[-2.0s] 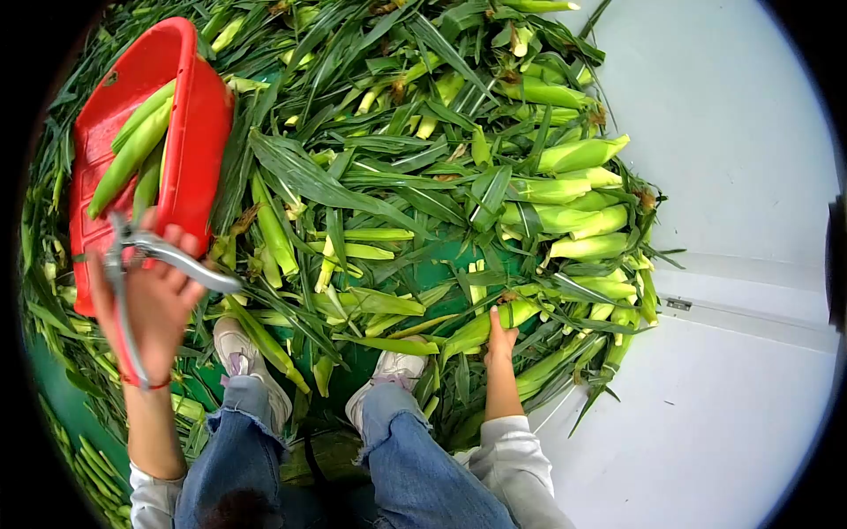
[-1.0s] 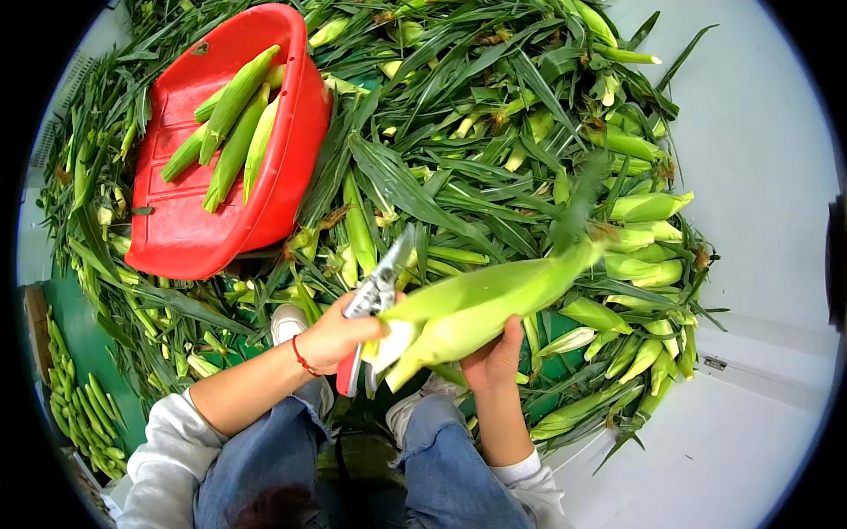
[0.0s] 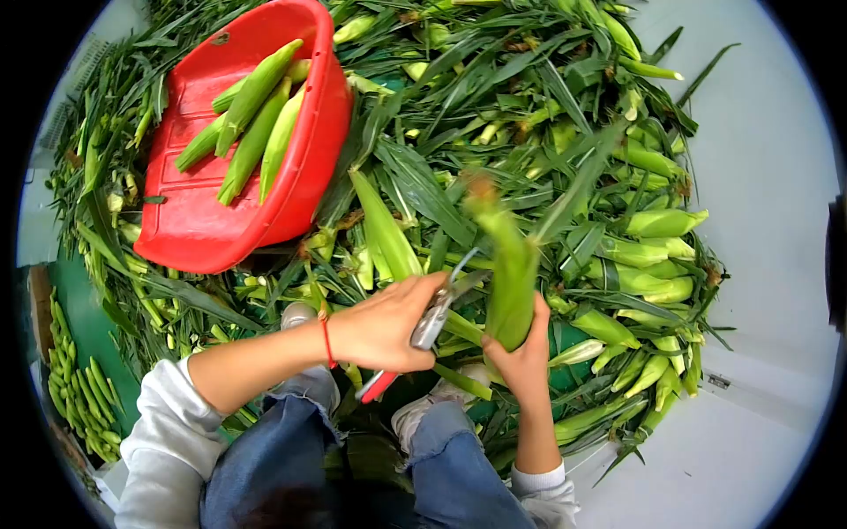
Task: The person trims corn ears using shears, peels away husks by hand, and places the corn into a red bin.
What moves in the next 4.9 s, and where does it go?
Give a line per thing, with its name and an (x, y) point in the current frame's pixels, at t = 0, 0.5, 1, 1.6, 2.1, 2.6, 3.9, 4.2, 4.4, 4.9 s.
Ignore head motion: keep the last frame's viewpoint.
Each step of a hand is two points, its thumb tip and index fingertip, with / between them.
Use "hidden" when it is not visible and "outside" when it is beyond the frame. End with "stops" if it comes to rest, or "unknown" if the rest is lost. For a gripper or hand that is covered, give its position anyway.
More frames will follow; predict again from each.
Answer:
red-handled pruning shears: (430, 324) (377, 307) (391, 318) (190, 214) (434, 340) (370, 336) (414, 307) (407, 314) (385, 310) (392, 216)
green corn ear: (511, 284) (493, 335) (482, 334) (216, 148) (220, 224) stops
green corn ear: (605, 328) (605, 328) (605, 328) (612, 328) (501, 325) (560, 300) (478, 300) (479, 303) (517, 330) (487, 346)
left hand: (425, 353)/(443, 278) (385, 332)/(408, 282) (409, 335)/(405, 302) (171, 195)/(214, 168) (456, 377)/(459, 322) (382, 305)/(400, 309) (402, 334)/(423, 278) (402, 340)/(418, 300) (395, 337)/(407, 306) (429, 221)/(421, 195)
right hand: (488, 337)/(530, 289) (505, 369)/(485, 323) (491, 339)/(467, 326) (582, 327)/(595, 309) (551, 307)/(513, 285) (613, 309)/(597, 284) (483, 340)/(503, 298) (493, 342)/(503, 298) (526, 331)/(518, 300) (519, 320)/(468, 326)

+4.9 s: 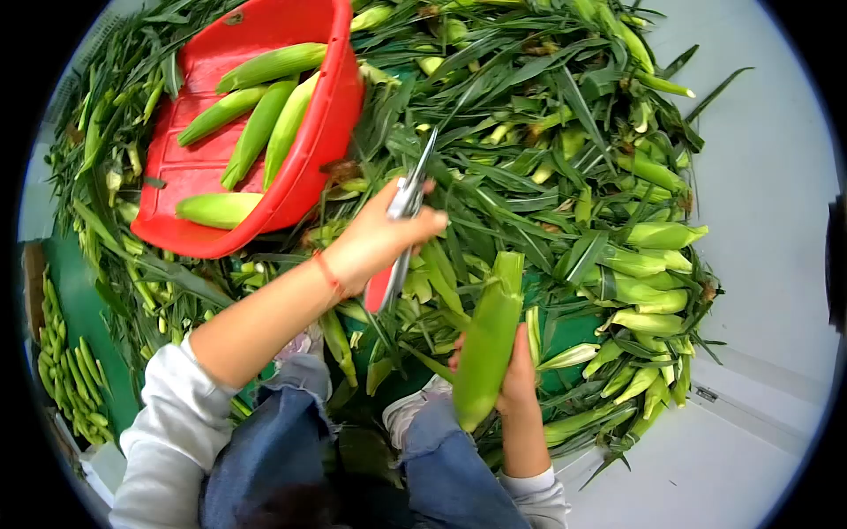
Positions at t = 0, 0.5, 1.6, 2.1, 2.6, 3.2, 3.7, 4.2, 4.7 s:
red-handled pruning shears: (404, 212) (266, 271) (448, 332) (399, 353) (437, 359) (436, 315) (429, 337) (170, 173) (293, 203)
green corn ear: (487, 346) (209, 167) (247, 106) stops
green corn ear: (648, 294) (648, 294) (528, 275) (575, 305) (583, 298) (504, 315) (508, 328) (169, 129) (198, 122)
green corn ear: (634, 263) (634, 263) (634, 263) (634, 263) (634, 263) (634, 263) (634, 263) (618, 260) (610, 260)
left hand: (442, 219)/(434, 192) (195, 192)/(251, 156) (455, 361)/(462, 298) (420, 359)/(430, 336) (438, 387)/(449, 351) (425, 336)/(449, 286) (449, 375)/(461, 309) (159, 148)/(193, 131) (250, 192)/(322, 164)
right hand: (521, 323)/(470, 325) (608, 311)/(607, 307) (526, 296)/(513, 275) (605, 312)/(593, 287) (550, 317)/(587, 301) (506, 359)/(537, 314) (541, 325)/(487, 311) (610, 269)/(617, 252) (608, 266)/(615, 247)

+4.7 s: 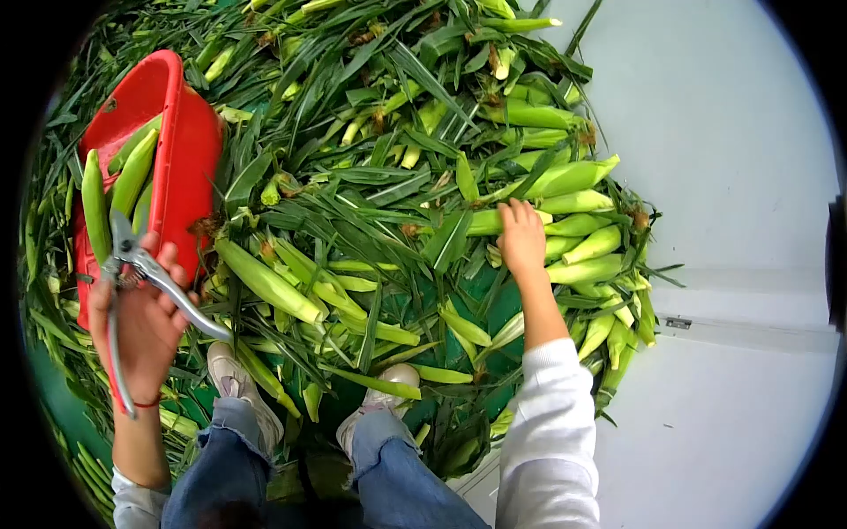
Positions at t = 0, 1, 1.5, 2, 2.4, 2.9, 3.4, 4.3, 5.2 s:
red-handled pruning shears: (132, 271) (305, 366) (288, 361) (259, 263) (271, 329) (237, 290) (310, 342) (305, 367) (301, 356)
green corn ear: (500, 221) (358, 327) (332, 304) (352, 303) (346, 333) (383, 336) (336, 318) (404, 295) (350, 315)
left hand: (99, 274)/(150, 231) (329, 400)/(314, 352) (319, 382)/(311, 336) (273, 283)/(274, 243) (268, 361)/(279, 294) (252, 307)/(257, 277) (319, 374)/(315, 298) (320, 365)/(336, 344) (312, 383)/(310, 340)
right hand: (506, 227)/(506, 205) (433, 256)/(392, 251) (361, 310)/(338, 302) (358, 338)/(379, 304) (363, 365)/(377, 326) (390, 366)/(396, 323) (362, 303)/(350, 291) (419, 278)/(431, 268) (390, 291)/(371, 269)

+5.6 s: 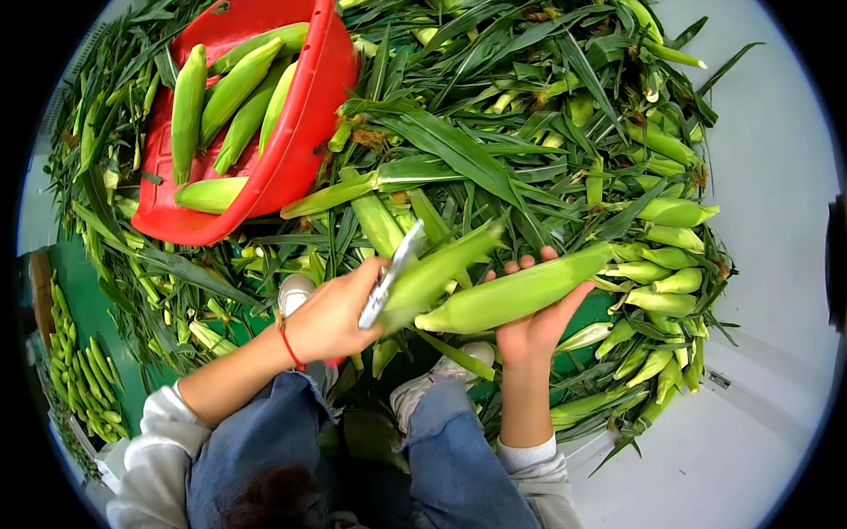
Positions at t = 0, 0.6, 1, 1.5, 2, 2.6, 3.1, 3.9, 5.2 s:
red-handled pruning shears: (379, 298) (383, 246) (379, 248) (381, 242) (361, 248) (374, 256) (425, 255) (393, 252) (377, 264)
green corn ear: (516, 294) (446, 286) (432, 267) (461, 248) (457, 266) (449, 277) (441, 293) (455, 334) (470, 287)
left hand: (372, 330)/(385, 284) (419, 270)/(416, 229) (401, 262)/(413, 225) (403, 254)/(416, 210) (371, 297)/(406, 236) (416, 284)/(407, 234) (436, 283)/(435, 232) (398, 304)/(435, 253) (403, 311)/(414, 246)
right hand: (589, 281)/(544, 247) (434, 308)/(458, 275) (428, 289)/(456, 249) (504, 219)/(446, 201) (493, 226)/(446, 210) (473, 257)/(453, 250) (449, 274)/(442, 261) (556, 256)/(541, 260) (398, 310)/(400, 270)

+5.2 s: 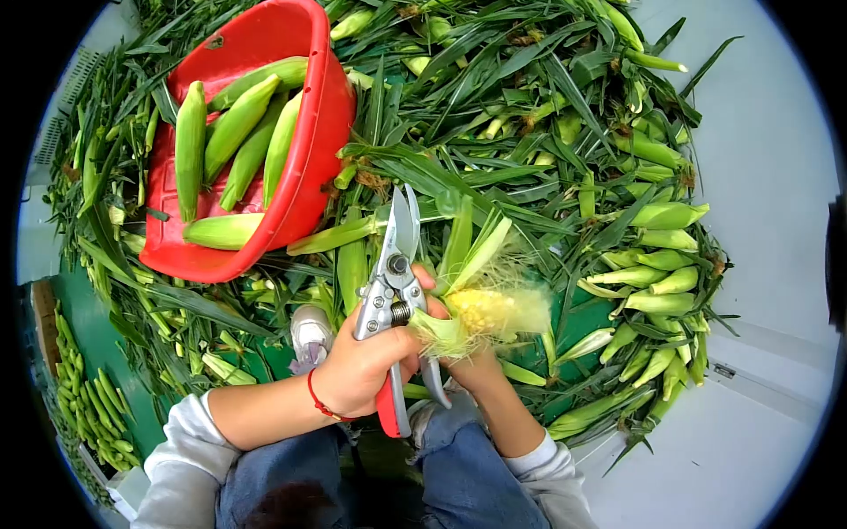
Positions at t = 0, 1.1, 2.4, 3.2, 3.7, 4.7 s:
red-handled pruning shears: (394, 298) (391, 334) (194, 397) (466, 268) (364, 276) (286, 341)
green corn ear: (666, 214) (666, 214) (666, 214) (666, 214) (670, 202) (611, 219)
left hand: (421, 338)/(426, 280) (409, 373)/(397, 313) (160, 375)/(172, 373) (438, 268)/(490, 240) (351, 283)/(371, 260) (276, 359)/(298, 310)
right hand: (412, 335)/(410, 298) (501, 282)/(474, 263) (607, 370)/(587, 360) (627, 246)/(629, 232) (649, 213)/(647, 196) (587, 217)/(606, 230)

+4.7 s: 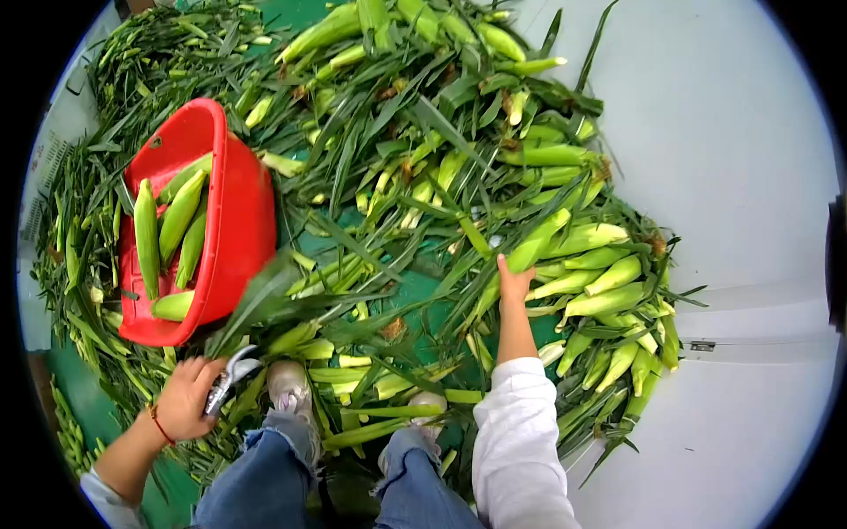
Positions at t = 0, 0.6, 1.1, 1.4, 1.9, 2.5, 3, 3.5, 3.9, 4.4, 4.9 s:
red-handled pruning shears: (222, 386) (390, 379) (377, 378) (351, 345) (359, 406) (347, 316) (343, 344) (360, 325) (389, 318) (358, 340) (344, 344)
green corn ear: (529, 249) (437, 366) (431, 382) (486, 369) (474, 337) (462, 334) (395, 326) (369, 336) (369, 336) (369, 336) (428, 328)
left hand: (218, 401)/(226, 363) (406, 413)/(405, 364) (390, 412)/(390, 367) (348, 355)/(345, 321) (361, 394)/(388, 386) (337, 324)/(357, 299) (329, 349)/(345, 323) (348, 335)/(358, 313) (373, 332)/(375, 291) (362, 323)/(360, 312) (340, 323)/(363, 316)
right hand: (502, 253)/(529, 260) (486, 372)/(506, 344) (493, 357)/(459, 337) (541, 360)/(519, 337) (511, 328)/(493, 312) (447, 339)/(483, 315) (404, 349)/(423, 314) (301, 380)/(313, 371) (308, 377)/(316, 373) (358, 348)/(366, 336) (427, 341)/(448, 319)

